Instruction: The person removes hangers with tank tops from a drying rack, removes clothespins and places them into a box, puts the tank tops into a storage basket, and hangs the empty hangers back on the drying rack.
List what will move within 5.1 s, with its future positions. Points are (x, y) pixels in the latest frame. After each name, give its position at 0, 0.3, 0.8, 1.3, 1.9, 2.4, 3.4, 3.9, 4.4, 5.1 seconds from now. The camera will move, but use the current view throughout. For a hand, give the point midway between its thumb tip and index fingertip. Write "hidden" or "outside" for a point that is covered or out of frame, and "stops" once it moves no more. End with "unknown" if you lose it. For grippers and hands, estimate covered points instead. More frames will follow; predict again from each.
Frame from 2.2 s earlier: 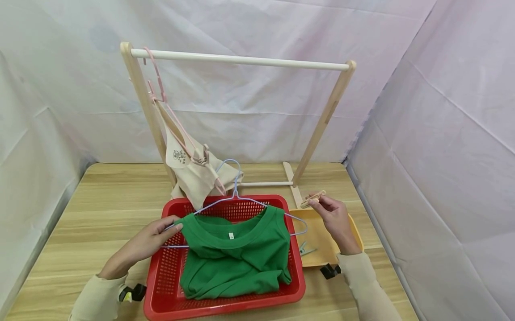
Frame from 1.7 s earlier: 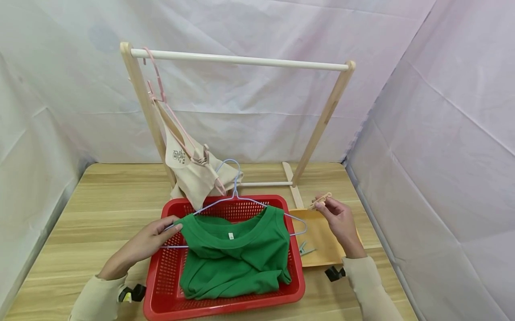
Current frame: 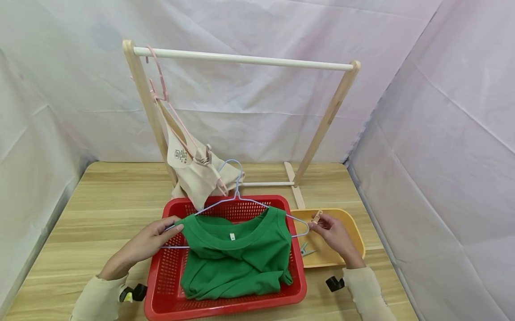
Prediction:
peach clothespin: (316, 218) (315, 221) (315, 225) (313, 229) (307, 235) (307, 235) (307, 235) hidden hidden hidden
right hand: (311, 224) (310, 228) (311, 233) (312, 234) (308, 222) (301, 209) (274, 203) (262, 211) (263, 212) (264, 217)

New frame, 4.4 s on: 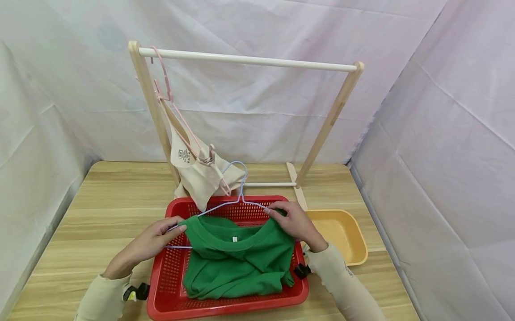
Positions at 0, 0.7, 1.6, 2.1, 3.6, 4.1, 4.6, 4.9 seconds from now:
blue wire hanger: (241, 207) (242, 209) (244, 215) (246, 217) (268, 212) (274, 209) (277, 207) (279, 207)
left hand: (183, 233) (183, 233) (192, 229) (196, 230) (194, 232) (192, 227) stops
right hand: (265, 213) (266, 217) (270, 224) (274, 227) (295, 219) (300, 217) (303, 216) (305, 216)

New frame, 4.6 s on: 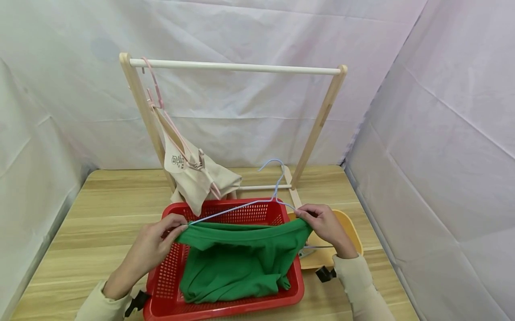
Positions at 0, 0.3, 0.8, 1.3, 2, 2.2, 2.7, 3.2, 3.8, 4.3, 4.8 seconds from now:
blue wire hanger: (270, 208) (272, 208) (274, 206) (279, 197) (283, 194) (283, 193) (270, 208) (277, 201) (272, 199) (272, 186) (276, 177)
green tank top: (241, 259) (241, 259) (242, 259) (243, 259) (243, 257) (243, 257) (239, 263) (237, 263) (235, 262) (232, 263) (229, 264)
left hand: (184, 229) (185, 229) (187, 230) (190, 235) (192, 237) (192, 238) (190, 241) (188, 241) (179, 242) (173, 244) (172, 248)
right hand: (297, 216) (298, 215) (301, 216) (303, 212) (305, 209) (304, 211) (296, 222) (297, 219) (294, 213) (290, 210) (290, 205)

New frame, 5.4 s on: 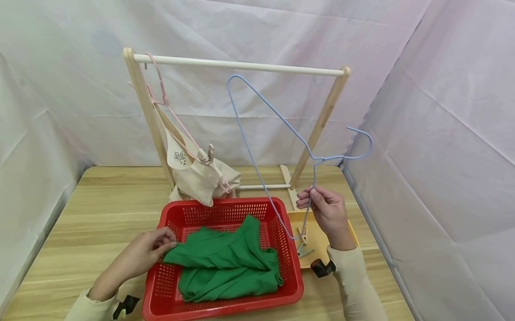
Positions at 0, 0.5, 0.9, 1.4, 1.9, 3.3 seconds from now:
blue wire hanger: (295, 163) (295, 157) (297, 153) (300, 148) (302, 140) (306, 120)
left hand: (174, 247) (174, 245) (167, 234) (165, 229) stops
right hand: (309, 193) (308, 184) (308, 177) (311, 168) (311, 158) (316, 129)

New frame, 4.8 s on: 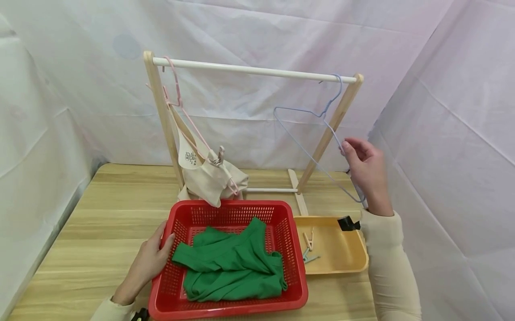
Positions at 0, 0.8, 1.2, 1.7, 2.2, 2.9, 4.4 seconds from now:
pink wire hanger: (184, 116) (184, 116) (184, 116) (184, 116) (184, 116) (186, 116) (205, 107)
right hand: (344, 143) (322, 144) (286, 153) (243, 163) (219, 166) (218, 165) (241, 155)

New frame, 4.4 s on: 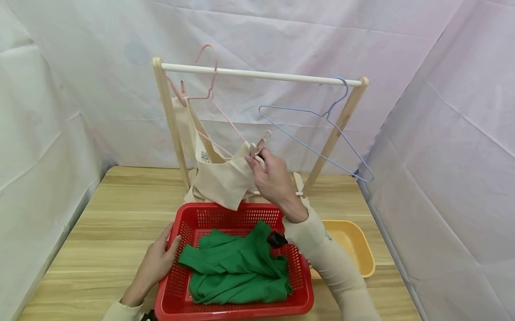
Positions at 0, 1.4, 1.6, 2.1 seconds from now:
pink wire hanger: (211, 111) (241, 119) (247, 118) (261, 118)
cream tank top: (219, 176) (235, 184) (239, 185) (249, 189)
right hand: (246, 158) (288, 177) (296, 178) (316, 181)

